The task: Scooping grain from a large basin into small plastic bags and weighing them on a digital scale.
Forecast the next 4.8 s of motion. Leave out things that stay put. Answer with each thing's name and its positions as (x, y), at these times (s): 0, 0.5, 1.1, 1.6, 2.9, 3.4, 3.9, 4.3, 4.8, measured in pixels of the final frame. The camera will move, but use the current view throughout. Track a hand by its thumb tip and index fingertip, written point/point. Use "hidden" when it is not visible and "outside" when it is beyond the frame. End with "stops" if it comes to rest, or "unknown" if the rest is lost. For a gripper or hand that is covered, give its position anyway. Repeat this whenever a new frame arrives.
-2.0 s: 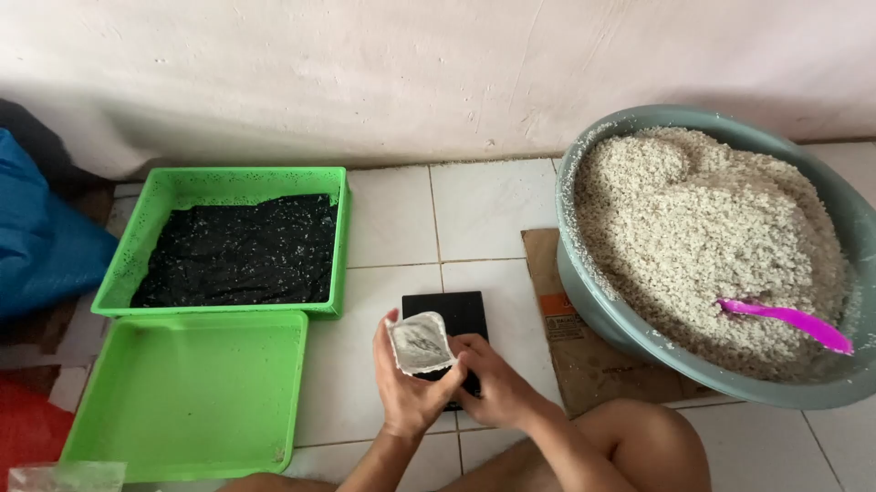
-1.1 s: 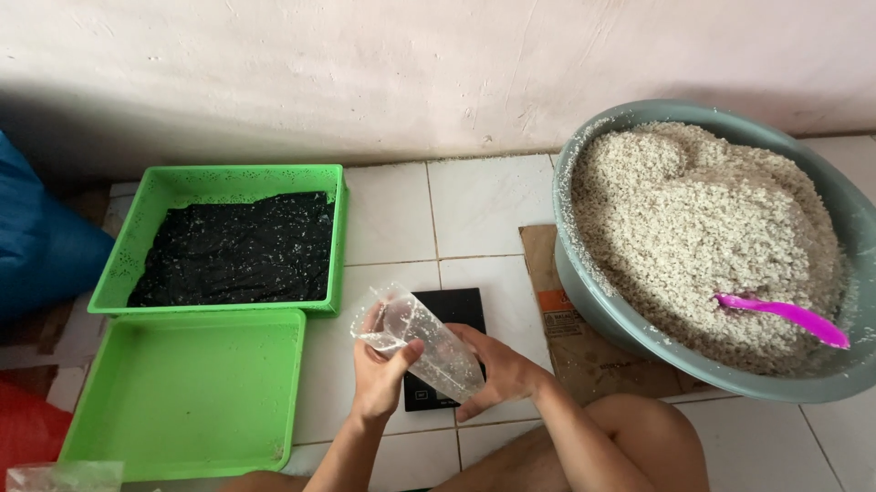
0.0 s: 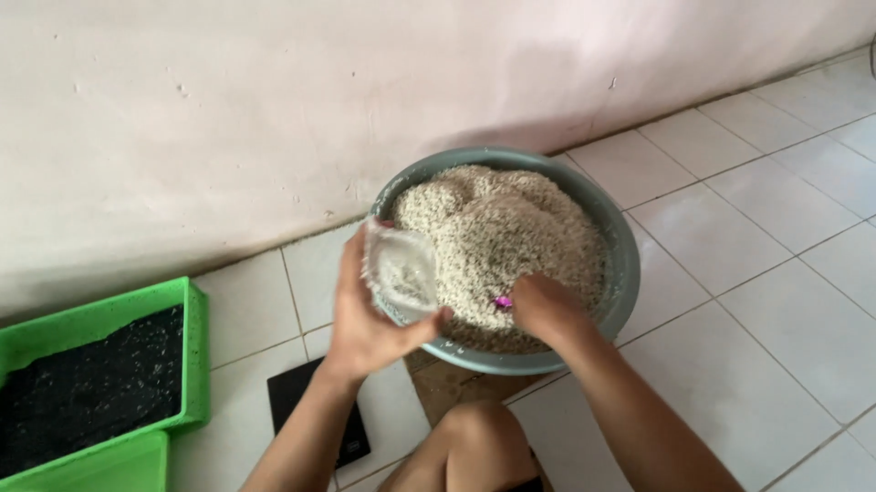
small clear plastic bag: (402, 271) (444, 262) (464, 256) (476, 255) (498, 254) stops
magenta plastic scoop: (508, 301) (521, 297) (550, 280) (566, 279) (578, 232) (519, 241) (590, 225) (562, 286) (570, 278)
left hand: (450, 314)/(378, 221) (476, 293)/(424, 227) (493, 285)/(442, 224) (507, 282)/(454, 220) (521, 291)/(465, 218) (523, 290)/(463, 216) (520, 288)/(462, 217) (516, 290)/(465, 224) (516, 289)/(470, 223)
right hand: (514, 305)/(527, 312) (532, 273)/(555, 295) (564, 284)/(584, 313) (588, 285)/(611, 313) (609, 248)/(614, 265) (555, 257)/(566, 277) (635, 245)/(638, 261) (591, 303)/(599, 314) (593, 294)/(592, 291)

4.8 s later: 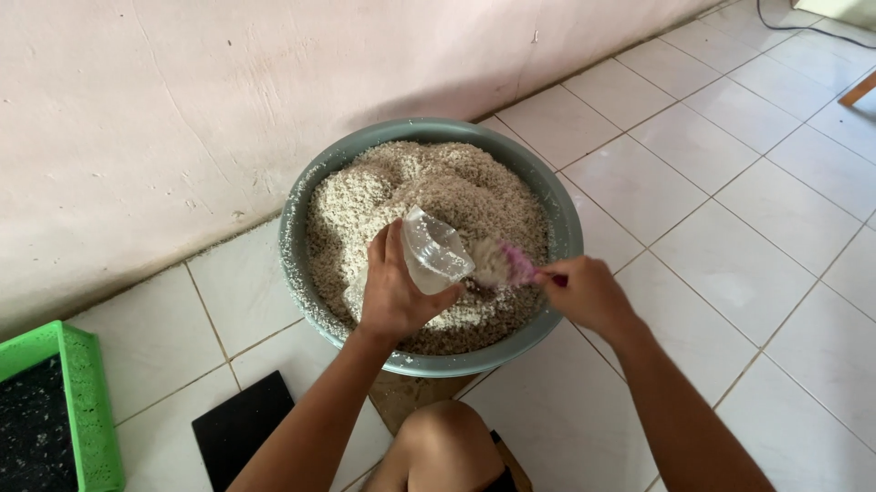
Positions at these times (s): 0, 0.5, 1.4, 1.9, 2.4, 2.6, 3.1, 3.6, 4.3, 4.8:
magenta plastic scoop: (516, 268) (533, 239) (496, 214) (489, 309) (509, 276) (523, 260) (482, 235) (544, 248) (518, 289) (524, 268)
left hand: (461, 291)/(401, 221) (468, 291)/(394, 215) (465, 290)/(395, 216) (461, 286)/(381, 214) stops
right hand: (541, 284)/(540, 279) (566, 258)/(563, 248) (535, 236)/(536, 234) (510, 309)/(521, 335) (533, 294)/(534, 291) (550, 276)/(548, 271) (517, 251)/(519, 257) (588, 268)/(589, 290) (546, 299)/(542, 300) (555, 286)/(554, 279)

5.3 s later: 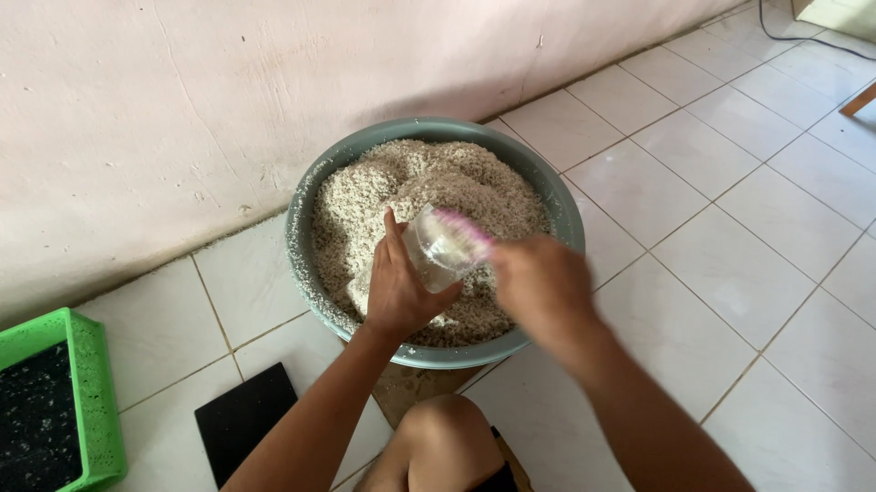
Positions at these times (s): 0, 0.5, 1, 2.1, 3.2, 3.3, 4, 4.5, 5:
small clear plastic bag: (439, 251) (436, 245) (424, 240) (435, 248) (432, 247) (432, 248) (433, 247) (432, 250) (424, 249)
magenta plastic scoop: (467, 239) (543, 228) (499, 311) (526, 236) (518, 268) (520, 267) (549, 252) (487, 216) (538, 215)
left hand: (461, 285)/(391, 211) (460, 284)/(389, 211) (459, 268)/(390, 211) (453, 281)/(386, 206) (453, 281)/(385, 209) (456, 280)/(382, 208) (455, 282)/(386, 210) (453, 281)/(381, 208) (448, 280)/(367, 210)
right hand: (503, 259)/(494, 257) (579, 245)/(580, 257) (519, 316)/(532, 336) (560, 256)/(559, 251) (531, 280)/(534, 292) (539, 281)/(541, 289) (575, 273)/(577, 267) (515, 232)/(516, 235) (573, 238)/(576, 255)

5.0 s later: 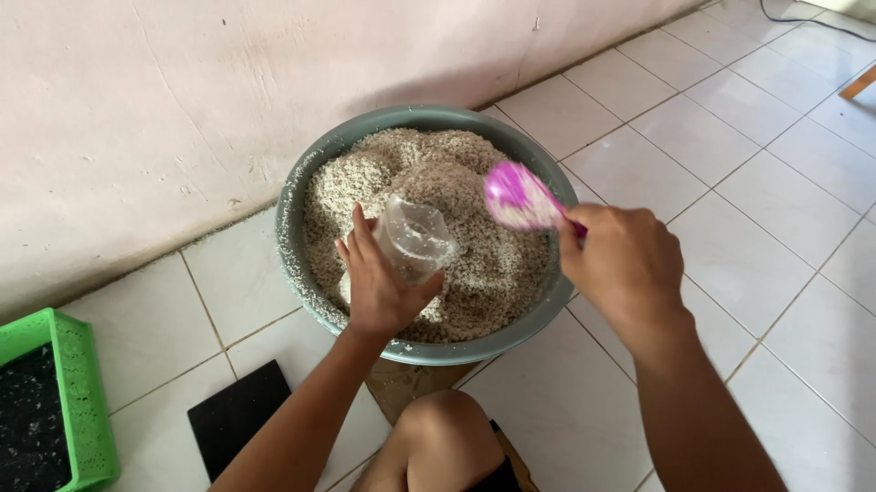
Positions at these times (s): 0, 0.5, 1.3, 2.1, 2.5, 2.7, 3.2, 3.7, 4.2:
small clear plastic bag: (415, 242) (391, 259) (425, 238) (400, 248) (369, 275) (367, 281) (363, 285) (362, 271) (368, 213)
magenta plastic scoop: (531, 204) (509, 273) (513, 215) (537, 223) (514, 284) (507, 288) (521, 301) stops
left hand: (441, 273)/(355, 203) (427, 287)/(331, 216) (437, 272)/(374, 197) (425, 283)/(350, 214) (351, 309)/(339, 246) (350, 306)/(340, 253) (351, 313)/(333, 260) (325, 251)/(327, 236) (316, 217)/(313, 211)
right hand: (568, 226)/(571, 244) (534, 284)/(533, 281) (543, 233)/(543, 224) (572, 243)/(572, 241) (542, 301)/(542, 302) (527, 313)/(535, 312) (410, 330)/(413, 292) (394, 284)/(396, 283) (415, 194)/(418, 193)

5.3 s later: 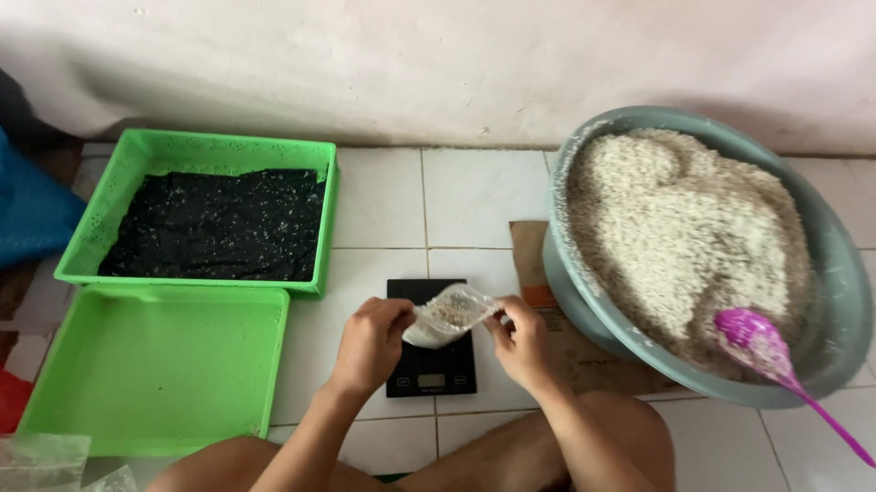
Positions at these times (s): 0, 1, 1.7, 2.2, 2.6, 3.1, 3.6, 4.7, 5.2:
small clear plastic bag: (446, 316) (446, 314) (450, 335) stops
magenta plastic scoop: (777, 369) (777, 369) (777, 369) (777, 369) (782, 351) (793, 368) stops
left hand: (412, 319)/(414, 313) (399, 330)/(404, 319) (408, 338)/(412, 327) (399, 334)/(406, 324) (401, 329)/(408, 317) (408, 340)/(416, 313) (411, 325)/(400, 305) (409, 341)/(408, 297) (408, 338)/(412, 296)
right hand: (483, 318)/(485, 314) (476, 335)/(483, 319) (485, 342)/(480, 334) (707, 317)/(728, 303) (814, 381)/(815, 384) (640, 369)/(653, 343) (489, 323)/(493, 321) (485, 334)/(484, 318) (487, 331)/(484, 321)

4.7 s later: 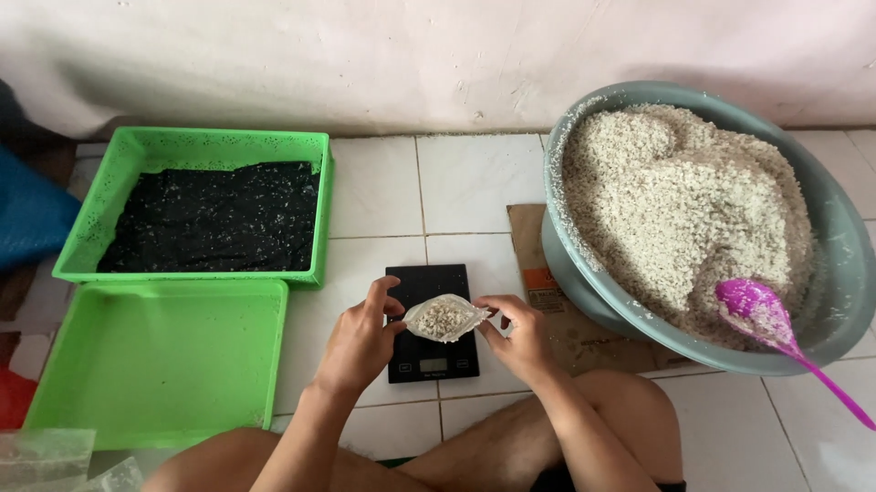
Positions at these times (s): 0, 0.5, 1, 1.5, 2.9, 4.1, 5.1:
small clear plastic bag: (443, 318) (440, 316) (443, 319) (442, 312) (441, 313) (440, 308) (427, 311)
magenta plastic scoop: (783, 340) (783, 340) (783, 340) (783, 340) (738, 300) (761, 288) (483, 280)
left hand: (399, 329)/(396, 284) (398, 325)/(400, 283) (397, 331)/(404, 283) (406, 311)/(411, 286) (392, 317)/(399, 300) (394, 308)/(392, 277) (397, 304)/(386, 272)
right hand: (477, 319)/(474, 302) (479, 316)/(475, 306) (477, 325)/(476, 304) (474, 317)/(479, 304) (760, 314)/(782, 356) (802, 330)/(795, 329) (524, 285)/(513, 274)

